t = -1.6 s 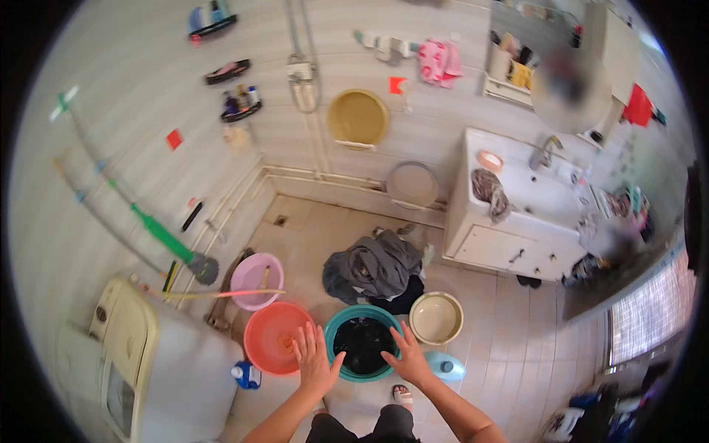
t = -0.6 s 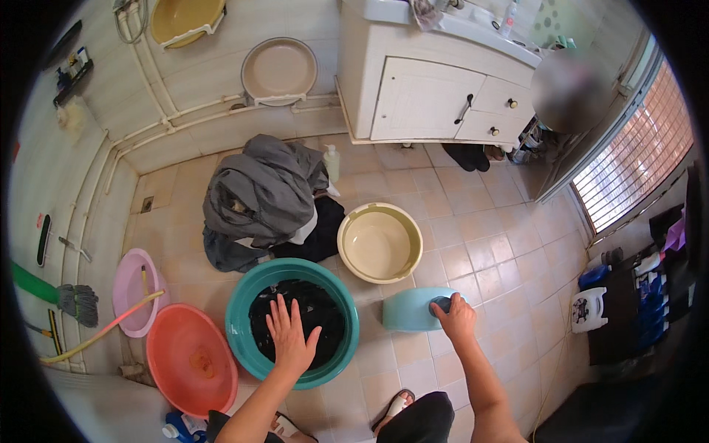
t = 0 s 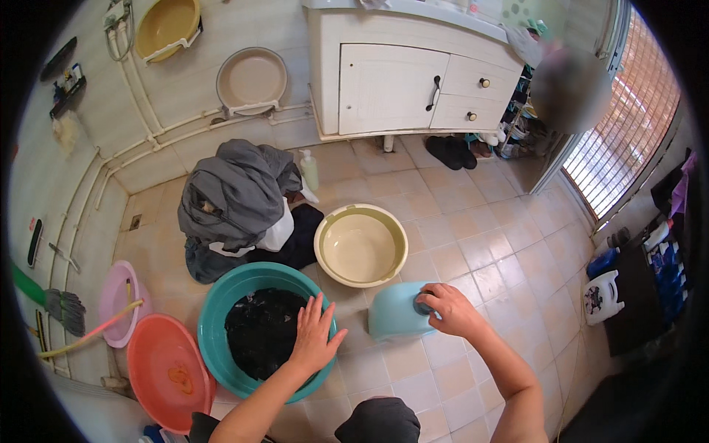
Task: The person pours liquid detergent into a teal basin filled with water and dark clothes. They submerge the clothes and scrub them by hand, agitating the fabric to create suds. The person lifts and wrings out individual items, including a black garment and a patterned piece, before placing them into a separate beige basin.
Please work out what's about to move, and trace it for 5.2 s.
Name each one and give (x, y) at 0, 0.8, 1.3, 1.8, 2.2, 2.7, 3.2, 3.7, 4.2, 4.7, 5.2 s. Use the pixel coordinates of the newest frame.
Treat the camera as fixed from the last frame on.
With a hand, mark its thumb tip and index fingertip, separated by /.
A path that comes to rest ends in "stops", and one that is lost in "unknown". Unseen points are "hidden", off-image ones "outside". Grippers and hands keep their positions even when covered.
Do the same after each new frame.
light blue detergent jug: (403, 310) (399, 309) (412, 308) (415, 310) (415, 310) (400, 314) (383, 336) (392, 379) (373, 381) (357, 371) (353, 375)
dark blue jug cap: (424, 302) (424, 300) (445, 287) (442, 346) (429, 354) (429, 354) hidden hidden hidden hidden hidden
left hand: (345, 333)/(332, 306) (393, 326)/(382, 291) (395, 336)/(396, 294) (394, 336)/(394, 296) (389, 336)/(389, 300) (368, 347)/(352, 318) (330, 375)/(317, 352) (343, 384)/(338, 366) (316, 386)/(320, 369) (292, 374)/(309, 366) (287, 375)/(309, 371)
right hand: (426, 317)/(425, 298) (424, 309)/(428, 290) (444, 301)/(444, 281) (440, 352)/(446, 340) (432, 345)/(446, 328) (424, 329)/(433, 313) (384, 353)/(395, 333) (384, 409)/(397, 383) (338, 414)/(365, 383) (292, 396)/(329, 369) (282, 388)/(321, 365)

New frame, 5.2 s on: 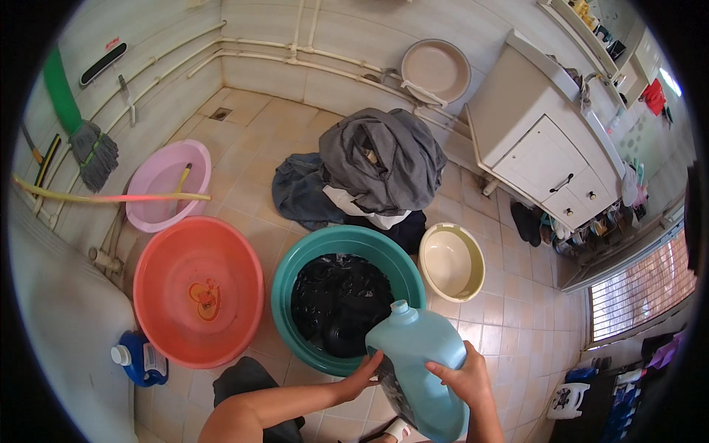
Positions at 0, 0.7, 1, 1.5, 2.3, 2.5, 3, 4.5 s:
light blue detergent jug: (420, 369) (419, 369) (422, 365) (419, 366) (419, 367) (419, 369) (418, 371) (434, 366)
right hand: (427, 366)/(450, 352) (423, 360)/(449, 351) (426, 357)/(450, 344) (421, 358)/(446, 344) (424, 365)/(448, 352) (422, 365)/(446, 352) (416, 362)/(442, 351) (488, 359)/(471, 363)

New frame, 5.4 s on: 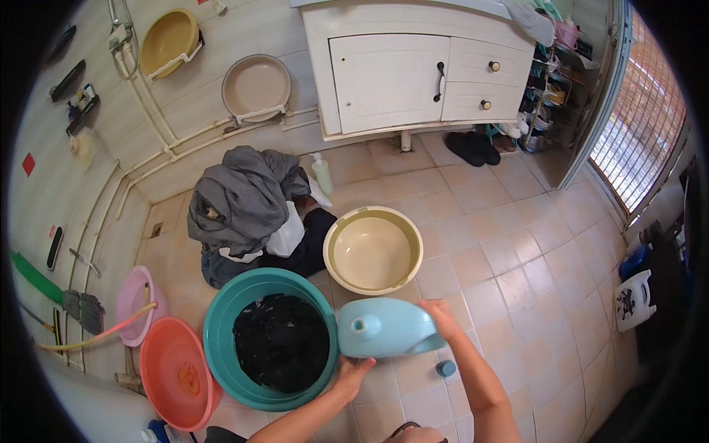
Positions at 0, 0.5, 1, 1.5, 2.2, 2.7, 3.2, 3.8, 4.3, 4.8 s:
light blue detergent jug: (388, 328) (433, 319) (436, 317) stops
left hand: (372, 360)/(352, 343) (396, 374)/(386, 348) (315, 357)/(293, 320) (243, 346)/(220, 315) (261, 389)/(255, 369) outside outside outside (254, 341)/(242, 321) (298, 366)/(275, 335)
right hand: (421, 300)/(416, 313) (482, 295)/(474, 298) (503, 293)/(493, 291) (311, 304)/(309, 278) (282, 340)/(277, 327) outside outside/(361, 435) outside (283, 316)/(282, 309) (297, 363)/(282, 339)

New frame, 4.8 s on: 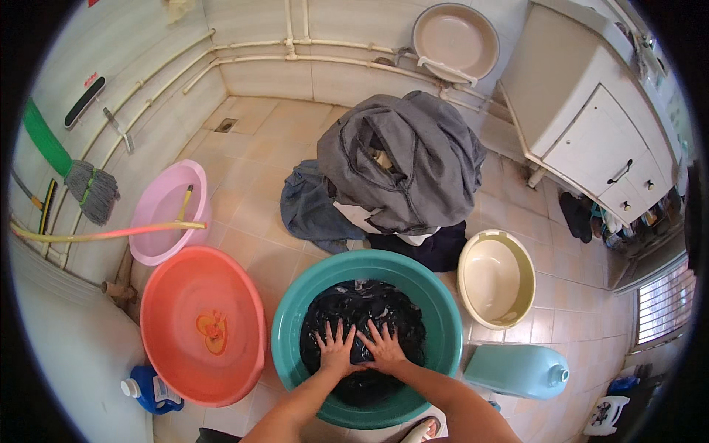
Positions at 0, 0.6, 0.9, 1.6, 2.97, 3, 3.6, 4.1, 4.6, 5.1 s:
wet black garment: (362, 330) (359, 341) (355, 344) (363, 343) (362, 340) (363, 339) (361, 346) (358, 347) (379, 345) (369, 331)
left hand: (365, 367)/(354, 326) (347, 320)/(338, 310) (338, 323)/(330, 328) (347, 339)/(347, 318) (358, 372)/(356, 344) (356, 367)/(356, 344) (334, 336)/(328, 320) (353, 358)/(346, 340) (362, 345)/(362, 338) (344, 298)/(340, 302)
right hand: (363, 362)/(359, 332) (355, 323)/(363, 313) (367, 330)/(365, 326) (367, 339)/(361, 324) (366, 369)/(363, 342) (366, 366)/(363, 344) (379, 317)/(385, 305) (377, 347)/(379, 335) (417, 327)/(423, 325) (403, 297)/(414, 296)

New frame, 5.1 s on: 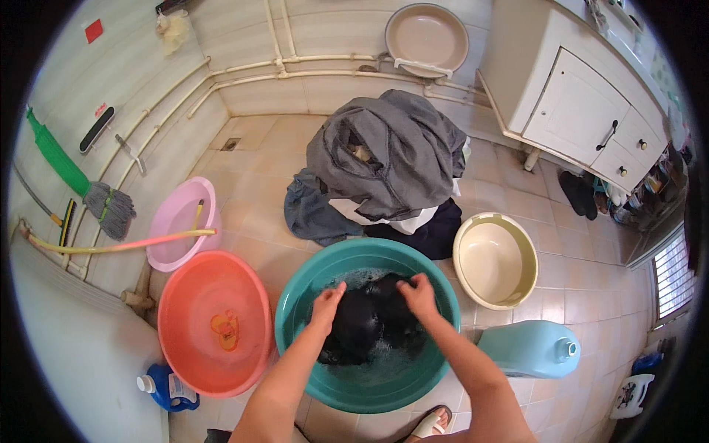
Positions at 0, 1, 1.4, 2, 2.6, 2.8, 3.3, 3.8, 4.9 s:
wet black garment: (369, 317) (369, 321) (371, 331) (370, 329) (369, 332) (369, 337) (375, 328) (373, 332) (370, 331)
left hand: (343, 286)/(342, 292) (342, 309)/(351, 309) (345, 314)/(358, 311) (333, 306)/(340, 320) (347, 308)/(357, 314) (363, 344)/(354, 335) (337, 311)/(349, 311) (365, 304)/(366, 301) (339, 315)/(352, 312)
right hand: (400, 283)/(412, 282) (358, 323)/(365, 295) (351, 316)/(360, 317) (332, 358)/(341, 356) (375, 307)/(389, 307) (384, 323)/(396, 311) (344, 312)/(356, 321) (377, 298)/(370, 283) (344, 321)/(351, 320)

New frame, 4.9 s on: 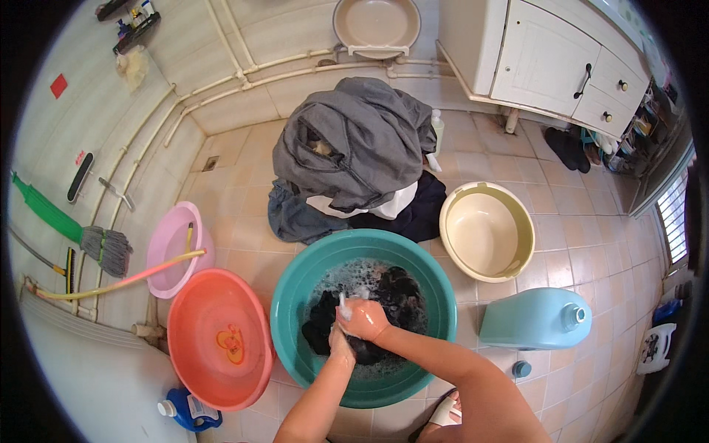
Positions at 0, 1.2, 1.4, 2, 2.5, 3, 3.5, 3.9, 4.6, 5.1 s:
left hand: (334, 312)/(348, 307) (336, 320)/(342, 317) (334, 309)/(343, 309) (344, 319)/(325, 313) (338, 327)/(328, 313) (315, 300)/(319, 292) (328, 307)/(342, 298) (326, 311)/(335, 306) (328, 321)/(333, 312) (313, 306)/(326, 315)
right hand: (336, 317)/(343, 316) (333, 342)/(338, 328) (332, 321)/(339, 315) (386, 296)/(398, 292) (391, 316)/(380, 283) (382, 315)/(375, 293) (328, 337)/(331, 320) (327, 329)/(335, 324) (378, 288)/(381, 284) (314, 347)/(319, 334)

